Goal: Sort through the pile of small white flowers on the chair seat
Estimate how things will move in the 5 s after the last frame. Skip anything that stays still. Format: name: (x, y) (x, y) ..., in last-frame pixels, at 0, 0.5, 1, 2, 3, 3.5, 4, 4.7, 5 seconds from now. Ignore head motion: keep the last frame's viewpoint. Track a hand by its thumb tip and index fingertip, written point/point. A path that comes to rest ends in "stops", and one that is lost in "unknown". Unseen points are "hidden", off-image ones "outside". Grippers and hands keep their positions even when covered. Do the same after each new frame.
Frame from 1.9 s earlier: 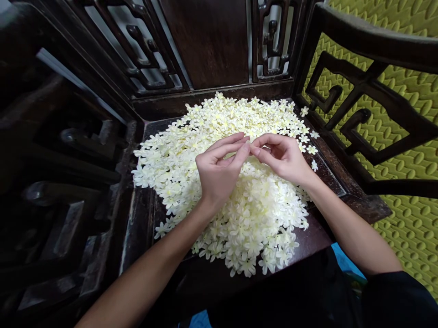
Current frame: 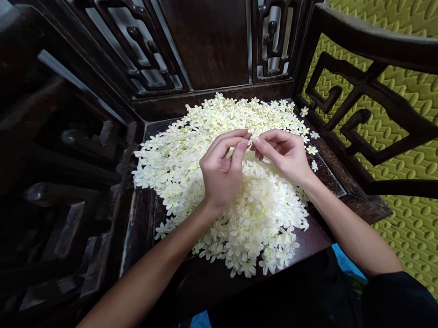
left hand: (246, 146)/(252, 144) (245, 147)/(250, 145) (248, 146)/(251, 146) (248, 146)/(249, 147) (249, 146)/(250, 147) (229, 146)/(211, 135) (228, 146)/(214, 137) stops
right hand: (254, 146)/(255, 146) (253, 151)/(257, 141) (256, 150)/(252, 147) (254, 150)/(252, 148) (253, 150)/(252, 149) (268, 141)/(265, 139) (267, 144)/(263, 141) (254, 153)/(248, 149) (261, 135)/(254, 125)

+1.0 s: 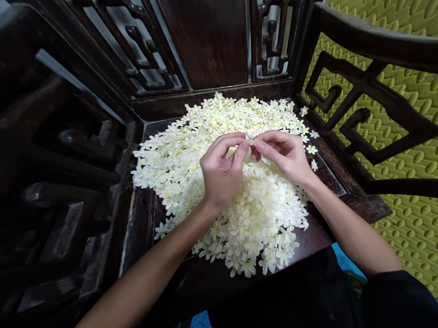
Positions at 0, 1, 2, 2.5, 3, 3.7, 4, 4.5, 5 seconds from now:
small white flower: hidden hidden hidden hidden hidden hidden hidden (276, 142) (265, 132)
left hand: (248, 145)/(250, 146) (248, 145)/(249, 146) (249, 146)/(250, 147) (228, 146)/(210, 134) (228, 145)/(214, 136) (229, 145)/(216, 136) (228, 144)/(216, 136) (229, 145)/(216, 136) (245, 146)/(240, 138)
right hand: (255, 149)/(252, 147) (253, 149)/(252, 148) (253, 150)/(252, 149) (267, 140)/(264, 138) (267, 144)/(263, 140) (254, 152)/(248, 149) (260, 135)/(254, 125) (277, 147)/(270, 143) (266, 134)/(270, 125)

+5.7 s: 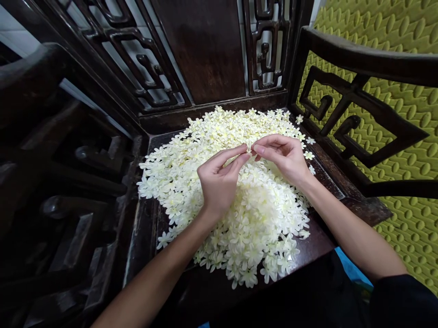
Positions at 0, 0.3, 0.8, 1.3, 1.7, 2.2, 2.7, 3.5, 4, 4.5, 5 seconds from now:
small white flower: (250, 149) (251, 149) (251, 148) (251, 148) (252, 146) (254, 151) (279, 130) hidden hidden hidden hidden
small white flower: hidden hidden hidden hidden hidden hidden hidden (260, 142) (250, 150) (251, 150) (249, 155)
left hand: (249, 157)/(248, 148) (251, 158)/(250, 149) (250, 158)/(251, 149) (251, 160)/(253, 149) (252, 159)/(253, 150) (252, 159)/(254, 150) (250, 161)/(237, 123) (257, 162)/(251, 142) (256, 161)/(250, 143) (257, 163)/(251, 143) (257, 164)/(251, 150)
right hand: (255, 152)/(256, 148) (255, 156)/(255, 147) (255, 155)/(256, 147) (254, 157)/(256, 146) (256, 154)/(257, 146) (255, 155)/(258, 149) (283, 129)/(285, 125) (264, 145)/(269, 140) (255, 154)/(257, 148) (252, 156)/(255, 156) (252, 157)/(254, 155)

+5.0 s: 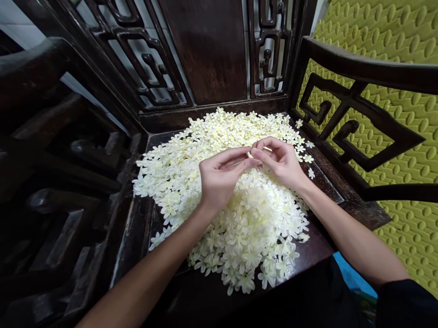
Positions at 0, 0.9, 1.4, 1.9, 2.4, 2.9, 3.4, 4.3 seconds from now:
small white flower: hidden hidden hidden hidden hidden hidden (290, 144) (244, 152)
left hand: (258, 164)/(252, 149) (255, 159)/(251, 148) (256, 160)/(254, 153) (250, 155)/(250, 157) (248, 153)/(246, 158) (234, 142)/(234, 144) (219, 143)/(200, 130) (244, 148)/(240, 151)
right hand: (254, 156)/(255, 155) (256, 153)/(257, 152) (255, 158)/(254, 160) (253, 155)/(253, 160) (252, 155)/(251, 160) (293, 119)/(281, 141) (290, 148)/(290, 143) (241, 156)/(248, 164)

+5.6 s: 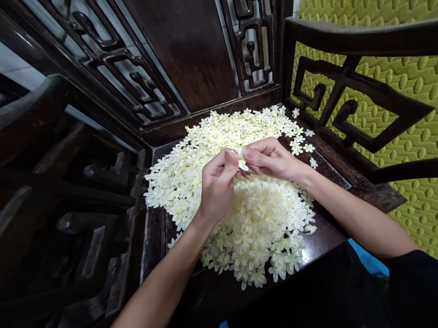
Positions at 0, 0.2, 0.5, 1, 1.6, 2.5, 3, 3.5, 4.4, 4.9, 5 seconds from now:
small white flower: (242, 161) (243, 159) (240, 155) (238, 154) (239, 152) (238, 154) (239, 153) (238, 153) (238, 152) stops
left hand: (235, 151)/(246, 165) (236, 149)/(249, 164) (233, 144)/(242, 164) (228, 142)/(242, 167) (231, 145)/(246, 166) (236, 153)/(236, 151) (237, 153)/(236, 151) (237, 153)/(236, 150) (238, 152)/(238, 149) stops
right hand: (247, 160)/(256, 176) (246, 157)/(259, 175) (248, 142)/(250, 158) (243, 154)/(242, 156) (243, 154)/(243, 156) (237, 156)/(240, 157) (240, 154)/(241, 156) (238, 157)/(241, 156) (239, 155)/(240, 160) (243, 155)/(244, 160) (244, 155)/(244, 159)

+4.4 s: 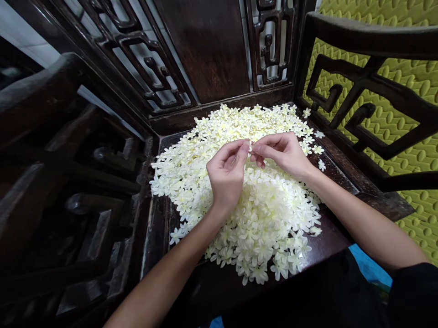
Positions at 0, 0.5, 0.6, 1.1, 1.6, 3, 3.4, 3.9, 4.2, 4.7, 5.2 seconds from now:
left hand: (250, 147)/(249, 144) (254, 149)/(251, 142) (251, 148)/(249, 142) (251, 147)/(247, 142) (251, 147)/(247, 143) (251, 148)/(248, 142) (251, 148)/(248, 142) (251, 143)/(243, 137) (254, 147)/(245, 141) (263, 157)/(249, 144) (253, 149)/(245, 139)
right hand: (251, 150)/(251, 156) (254, 150)/(254, 155) (255, 151)/(255, 155) (253, 147)/(254, 154) (252, 152)/(252, 153) (253, 148)/(253, 153) (252, 151)/(252, 153) (249, 144)/(255, 150) stops

